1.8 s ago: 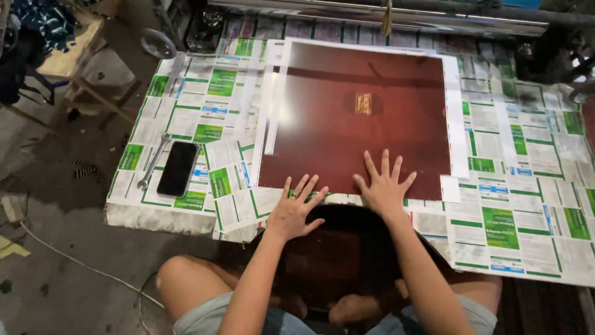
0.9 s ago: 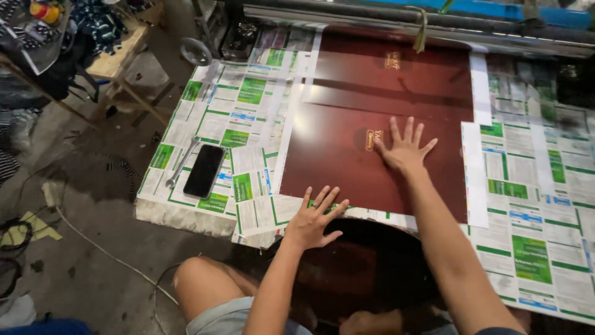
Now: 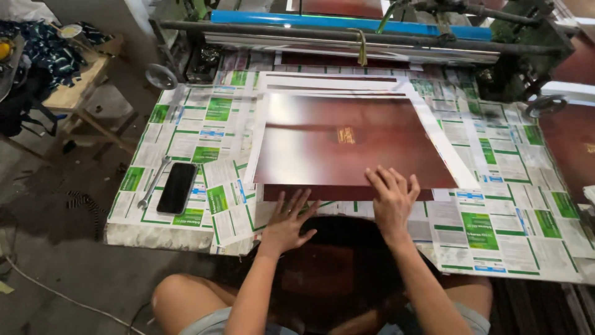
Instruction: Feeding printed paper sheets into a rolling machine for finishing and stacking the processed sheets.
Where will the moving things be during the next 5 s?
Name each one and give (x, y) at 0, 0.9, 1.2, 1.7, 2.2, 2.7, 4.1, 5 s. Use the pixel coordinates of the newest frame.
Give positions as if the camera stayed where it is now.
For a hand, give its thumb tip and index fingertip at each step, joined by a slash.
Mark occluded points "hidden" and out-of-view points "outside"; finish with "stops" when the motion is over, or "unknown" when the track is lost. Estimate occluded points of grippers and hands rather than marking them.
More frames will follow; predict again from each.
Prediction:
maroon printed sheet: (347, 136) (345, 95) (342, 85) (347, 65) (347, 65) hidden hidden hidden
maroon printed sheet: hidden (332, 132) (332, 132) (332, 132) (353, 158) (343, 127) (351, 79) (351, 79)
maroon printed sheet: hidden hidden hidden hidden hidden hidden (340, 146) (336, 124)
left hand: (315, 228)/(319, 202) (314, 230)/(315, 198) (313, 229)/(314, 198) (308, 223)/(314, 202) (311, 228)/(324, 215) (311, 230)/(318, 198) (315, 230)/(316, 202) (310, 223)/(311, 185)
right hand: (375, 187)/(369, 170) (343, 166)/(357, 140) (341, 153)/(356, 129) (335, 185)/(349, 159) (375, 204)/(363, 188) (348, 199)/(357, 173) (337, 214)/(344, 189) (360, 178)/(352, 162)

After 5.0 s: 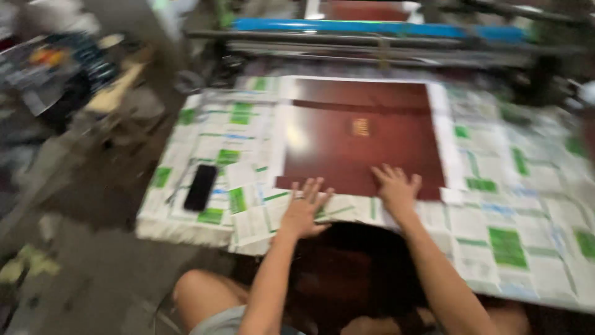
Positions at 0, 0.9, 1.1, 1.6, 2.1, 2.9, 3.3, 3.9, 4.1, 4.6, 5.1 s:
maroon printed sheet: (360, 128) (360, 105) (360, 105) (357, 96) (371, 75) (329, 26) (329, 26) (329, 26) (329, 26) hidden hidden
maroon printed sheet: hidden (348, 165) (348, 165) (348, 165) (348, 165) (348, 165) (348, 165) (351, 165) (359, 168) (374, 129) (368, 105)
left hand: (329, 226)/(331, 188) (329, 223)/(333, 185) (326, 223)/(331, 185) (329, 225)/(335, 186) (337, 227)/(343, 190) (333, 229)/(341, 195) (332, 226)/(341, 199) (338, 222)/(343, 200) (342, 220)/(348, 207) (331, 218)/(345, 196) (330, 221)/(346, 198)
right hand: (383, 183)/(375, 167) (452, 153)/(463, 137) (460, 172)/(472, 154) (362, 159)/(374, 135) (375, 146)/(388, 119) outside (391, 217)/(391, 188) (381, 223)/(376, 201) (394, 210)/(385, 198) (374, 201)/(381, 175) (375, 177)/(381, 150)

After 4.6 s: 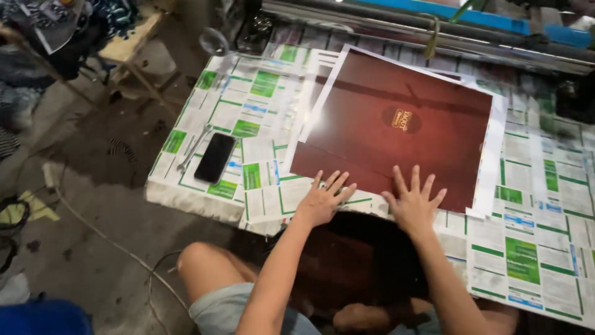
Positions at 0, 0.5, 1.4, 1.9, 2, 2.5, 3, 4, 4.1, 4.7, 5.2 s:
maroon printed sheet: (402, 120) (398, 93) (416, 61) (416, 61) (416, 61) (416, 61) (416, 61) hidden hidden hidden hidden
maroon printed sheet: (358, 172) (358, 172) (358, 172) (358, 172) (358, 172) (358, 172) (358, 172) (384, 118) (387, 113) (399, 93) (403, 67)
left hand: (336, 205)/(355, 185) (334, 207)/(355, 186) (334, 205)/(355, 192) (334, 215)/(355, 191) (330, 211)/(351, 187) (321, 203)/(341, 182) (328, 216)/(351, 199) (329, 216)/(347, 187) (327, 217)/(347, 186) (330, 215)/(348, 190) (330, 224)/(348, 194)
right hand: (383, 194)/(395, 168) (388, 169)/(399, 142) (420, 189)/(438, 155) unknown

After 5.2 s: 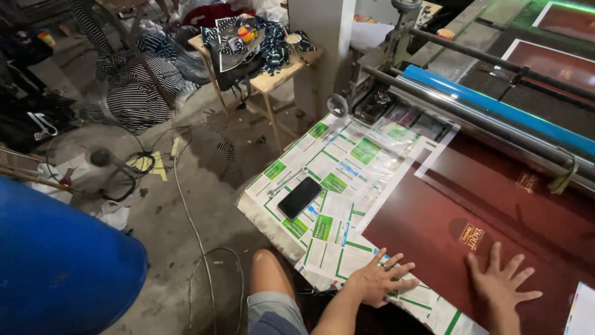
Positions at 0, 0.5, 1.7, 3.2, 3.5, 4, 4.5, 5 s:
maroon printed sheet: (471, 236) (471, 236) (551, 214) (563, 113) (563, 113) (563, 113) (563, 113) hidden
maroon printed sheet: hidden hidden (452, 270) (491, 269) (533, 250) (522, 215) (535, 197) (498, 183)
left hand: (385, 302)/(417, 282) (386, 293)/(421, 281) (381, 301)/(419, 280) (392, 302)/(419, 300) (390, 299)/(419, 285) (387, 298)/(419, 281) (388, 299)/(422, 282) (387, 297)/(418, 279)
right hand: (468, 256)/(499, 245) (446, 308)/(464, 284) (464, 269)/(494, 258) outside/(485, 308) (510, 322)/(506, 296) (476, 284)/(488, 264) (471, 273)/(498, 259) (483, 241)/(513, 231)

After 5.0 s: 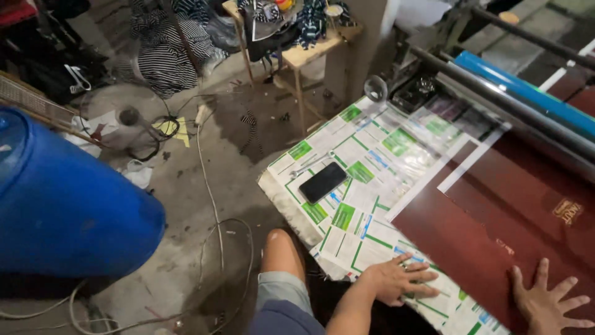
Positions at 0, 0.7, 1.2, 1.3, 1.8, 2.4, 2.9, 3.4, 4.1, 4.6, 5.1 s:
maroon printed sheet: (567, 211) outside outside outside outside outside hidden hidden hidden hidden hidden
maroon printed sheet: (493, 256) (489, 274) (499, 316) (499, 321) (506, 300) (516, 293) (555, 248) (562, 201) (562, 201) hidden hidden
left hand: (400, 304)/(437, 293) (415, 317)/(445, 290) (422, 326)/(435, 299) (420, 323)/(435, 300) (399, 295)/(407, 265) (395, 285)/(403, 256) (393, 284)/(397, 251) (392, 285)/(395, 252) (396, 293)/(396, 249) (390, 281)/(397, 245) (377, 270)/(385, 240)
right hand: (515, 264)/(553, 259) (488, 294)/(528, 292) outside outside outside outside (482, 305)/(521, 294) (513, 275)/(553, 270) (459, 304)/(495, 292) outside unknown

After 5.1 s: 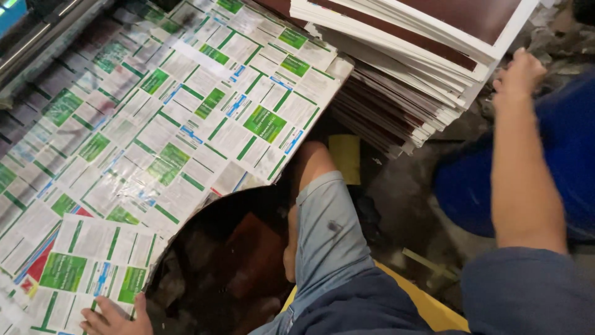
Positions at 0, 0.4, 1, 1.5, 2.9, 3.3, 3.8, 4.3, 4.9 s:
bundle of maroon printed sheets: (456, 11) (466, 12) outside outside outside outside (340, 43) (307, 109) (287, 156)
left hand: (143, 295)/(101, 301) (146, 301)/(103, 308) (137, 302)/(90, 311) (132, 309)/(84, 316) (126, 311)/(82, 315) (126, 310)/(82, 314) (249, 237)/(233, 227) (267, 185)/(287, 189) (247, 237)/(258, 234)
right hand: (526, 48)/(524, 51) (512, 31)/(509, 42) (526, 21)/(512, 46) outside/(527, 18) (461, 49)/(450, 59) (433, 51)/(428, 58) (351, 115)/(348, 116) (305, 202)/(301, 202) (270, 262)/(264, 263)

